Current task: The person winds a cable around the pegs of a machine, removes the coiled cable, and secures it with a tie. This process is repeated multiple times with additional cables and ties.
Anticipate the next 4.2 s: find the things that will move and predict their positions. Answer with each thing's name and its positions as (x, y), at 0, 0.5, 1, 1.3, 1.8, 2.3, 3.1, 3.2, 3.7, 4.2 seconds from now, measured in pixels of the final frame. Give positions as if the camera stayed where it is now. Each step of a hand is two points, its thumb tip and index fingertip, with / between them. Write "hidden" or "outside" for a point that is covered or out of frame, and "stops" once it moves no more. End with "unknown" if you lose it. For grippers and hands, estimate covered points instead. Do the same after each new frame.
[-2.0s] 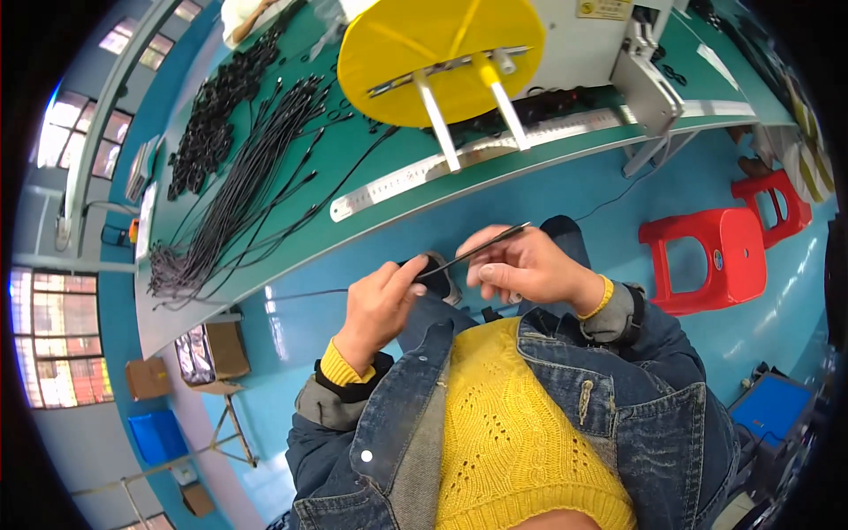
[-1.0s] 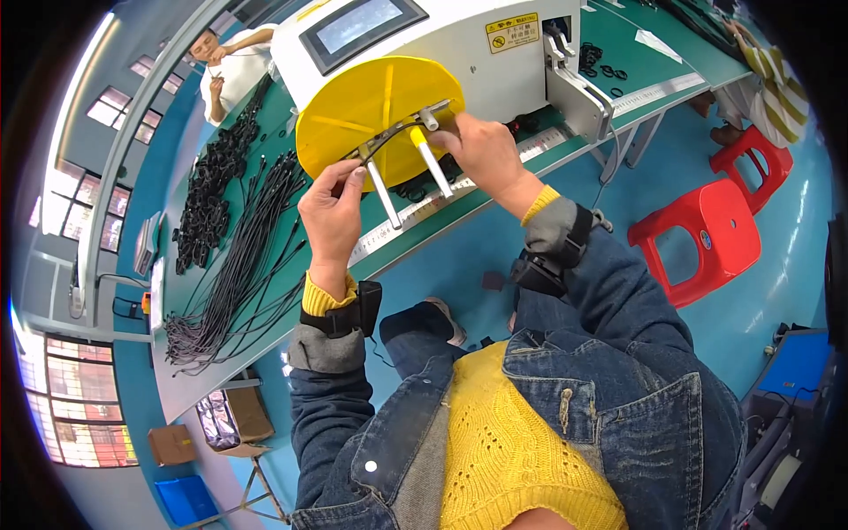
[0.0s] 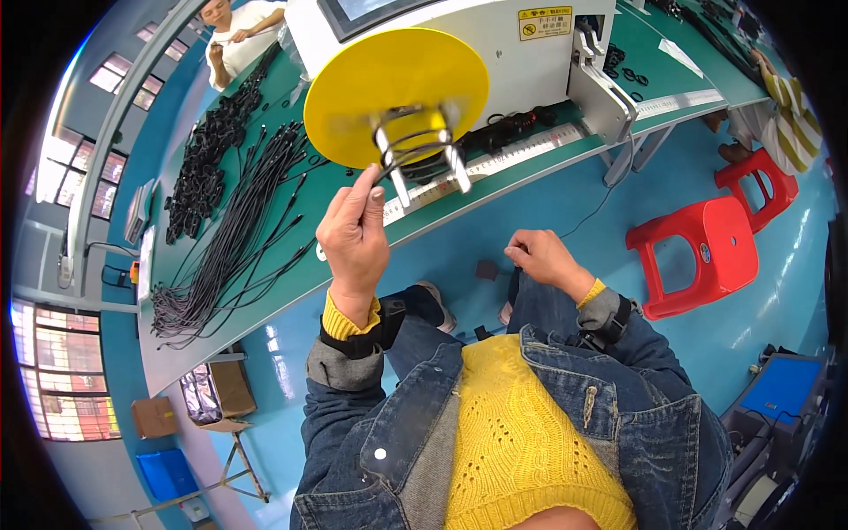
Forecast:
black cable: (415, 148) (446, 140) (451, 137) (449, 143) (455, 153) (463, 283) (470, 302) (465, 296) (439, 281) (416, 231)
left hand: (379, 188)/(373, 166) (429, 169)/(428, 129) (436, 159)/(404, 113) (443, 161)/(409, 114) (448, 177)/(432, 165) (461, 263)/(473, 269) (490, 312)/(482, 314) (486, 306)/(479, 307) (465, 285)/(460, 290) (438, 228)/(440, 227)
right hand: (509, 251)/(515, 252) (477, 189)/(492, 183) (444, 178)/(475, 95) (439, 172)/(461, 106) (454, 170)/(470, 140) (476, 267)/(475, 252) (473, 302)/(471, 283) (468, 301)/(467, 280) (463, 192)/(458, 181) (452, 209)/(452, 215)

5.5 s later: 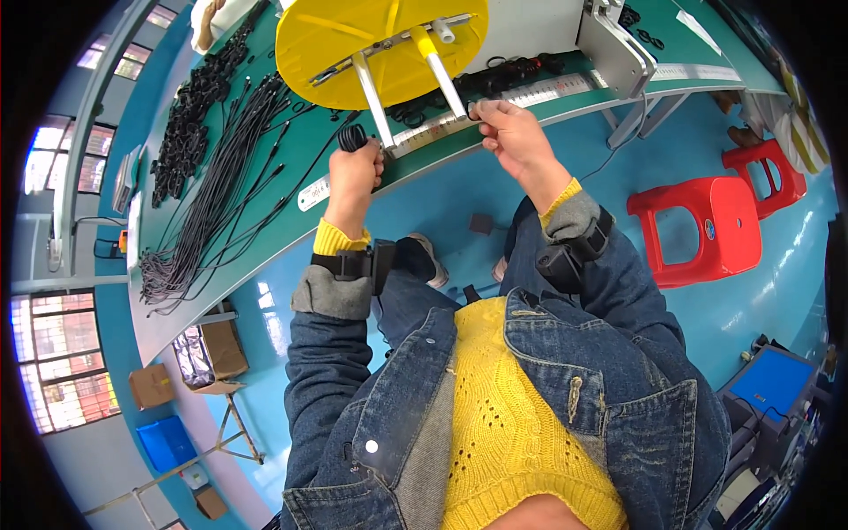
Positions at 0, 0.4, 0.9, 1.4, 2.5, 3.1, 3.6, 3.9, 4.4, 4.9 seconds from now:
black cable: (352, 140) (346, 150) (348, 150) (376, 199) (380, 236) (345, 239) (371, 261) hidden hidden hidden
small black elastic tie: (472, 111) (446, 137) (429, 163) (429, 207) hidden hidden hidden hidden hidden hidden
left hand: (376, 142)/(378, 149) (370, 146)/(371, 151) (371, 149)/(371, 151) (406, 198)/(408, 200) (393, 244)/(413, 210) (376, 266)/(386, 234) (381, 273)/(376, 283) (169, 230)/(164, 228) (156, 208)/(155, 205) (236, 334)/(231, 330)
right hand: (476, 103)/(469, 109) (453, 134)/(451, 141) (434, 154)/(432, 163) (433, 195)/(424, 207) (408, 205)/(408, 199) (319, 246)/(348, 225) (412, 259)/(432, 264) (405, 305)/(421, 304) (404, 281)/(419, 281) (299, 328)/(275, 298)

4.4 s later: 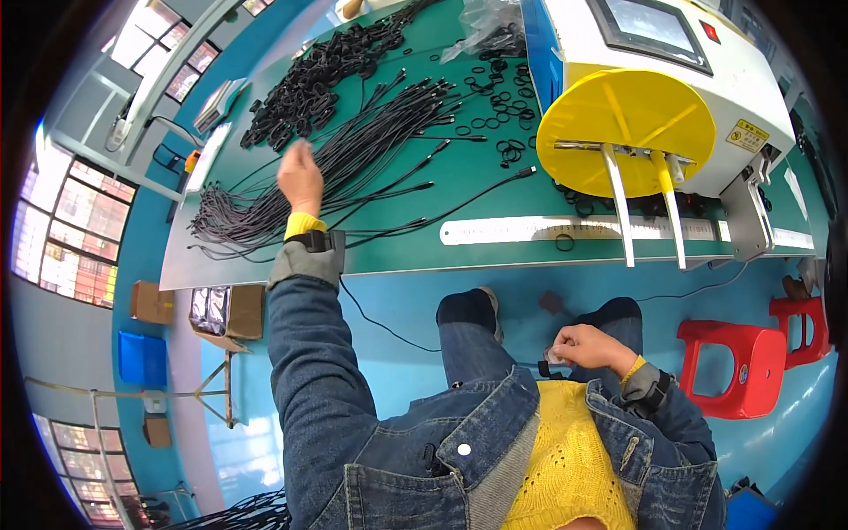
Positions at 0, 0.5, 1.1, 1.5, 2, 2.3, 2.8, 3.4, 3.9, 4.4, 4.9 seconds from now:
black cable: hidden (454, 349) (639, 335) (714, 224) (687, 167) (685, 166) (707, 208) (717, 227) (714, 225) (715, 229) (719, 233)
left hand: (307, 147)/(305, 143) (391, 347)/(391, 341) (583, 351)/(596, 344) (679, 246)/(681, 230) (662, 185)/(661, 171) (656, 188)/(656, 172) (674, 225)/(682, 203) (697, 245)/(711, 212) (710, 233)/(712, 181) (713, 244)/(711, 194) (714, 249)/(718, 205)
right hand: (554, 351)/(561, 354) (546, 387)/(508, 343) (675, 336)/(686, 324) (726, 245)/(736, 234) (709, 216)/(709, 211) (700, 267)/(698, 262) (671, 300)/(669, 298) (697, 275)/(697, 266) (701, 248)/(736, 182) (701, 235)/(739, 197) (705, 248)/(740, 211)

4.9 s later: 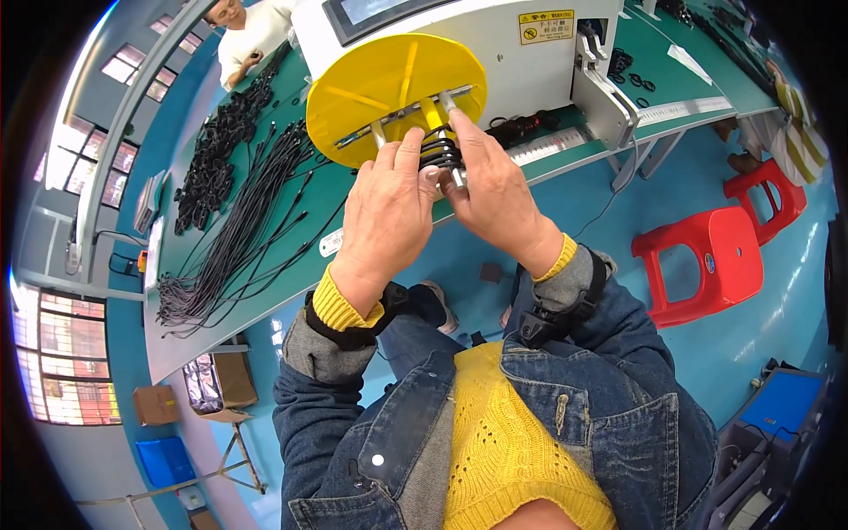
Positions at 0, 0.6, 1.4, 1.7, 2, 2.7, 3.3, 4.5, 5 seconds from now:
black cable: (439, 154) (450, 175) (458, 307) (465, 306) (456, 316) (387, 291) (397, 288) (430, 314) (442, 304)
small black elastic tie: (414, 213) (414, 213) (414, 213) (414, 213) (414, 213) (411, 250) (430, 306) hidden hidden
left hand: (432, 173)/(416, 133) (446, 190)/(429, 178) (479, 300)/(480, 312) (485, 325)/(481, 328) (474, 324)/(474, 328) (402, 284)/(408, 280) (414, 286)/(418, 289) (417, 289)/(449, 311) (463, 326)/(462, 322)
right hand: (445, 175)/(453, 118) (446, 192)/(464, 169) (466, 298)/(470, 284) (470, 303)/(466, 291) (461, 308)/(455, 300) (406, 258)/(410, 253) (432, 313)/(431, 322) (435, 303)/(438, 284) (436, 309)/(443, 295)

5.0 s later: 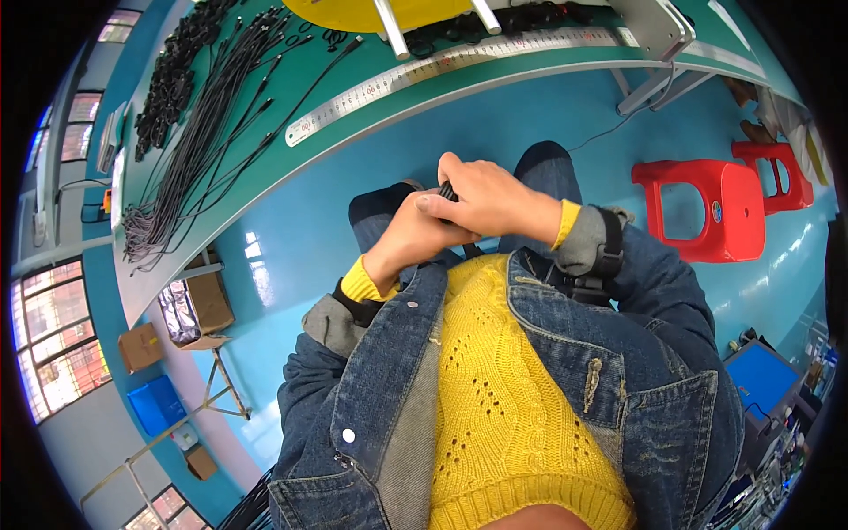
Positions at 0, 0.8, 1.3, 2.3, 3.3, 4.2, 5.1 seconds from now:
black cable: hidden hidden hidden (350, 138) outside outside outside
left hand: (474, 228)/(472, 223) (142, 157)/(151, 156) (192, 121)/(189, 122) (242, 171)/(243, 153) outside outside outside
right hand: (439, 202)/(450, 185) (427, 250)/(441, 244) (428, 231)/(442, 226) (500, 160)/(487, 102) outside/(560, 4) (537, 124)/(536, 126) outside

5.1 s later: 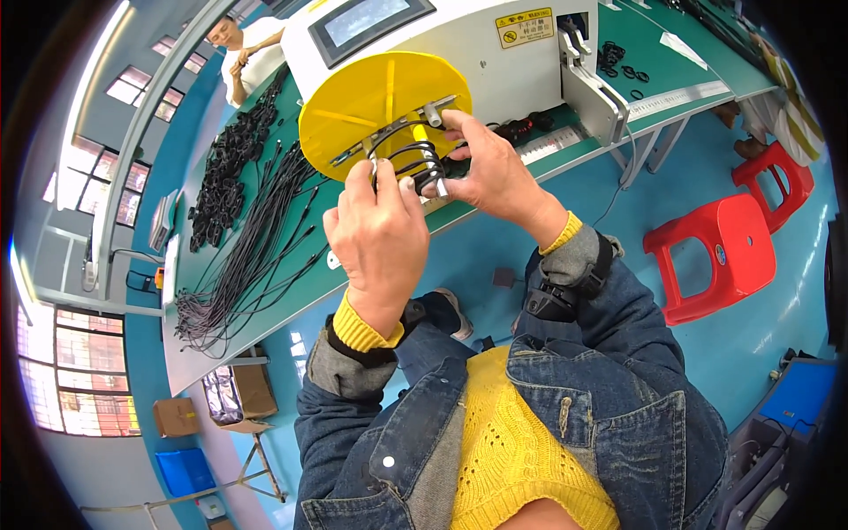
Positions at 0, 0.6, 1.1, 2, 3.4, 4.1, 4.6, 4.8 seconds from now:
black cable: (413, 160) (417, 162) (419, 159) (441, 290) (411, 294) (391, 251) (427, 290) (436, 291)
small black elastic tie: hidden hidden hidden hidden hidden (411, 254) (438, 263) hidden
left hand: (405, 183)/(379, 158) (403, 177)/(380, 147) (415, 176)/(396, 171) (450, 277)/(464, 282) (422, 292)/(426, 292) (409, 250)/(411, 251) (443, 298)/(444, 298) (450, 310)/(450, 306)
right hand: (432, 184)/(447, 112) (415, 190)/(428, 127) (413, 173)/(437, 149) (445, 278)/(447, 268) (440, 186)/(446, 184) (414, 256)/(415, 263) (439, 275)/(435, 268) (431, 299)/(426, 280)

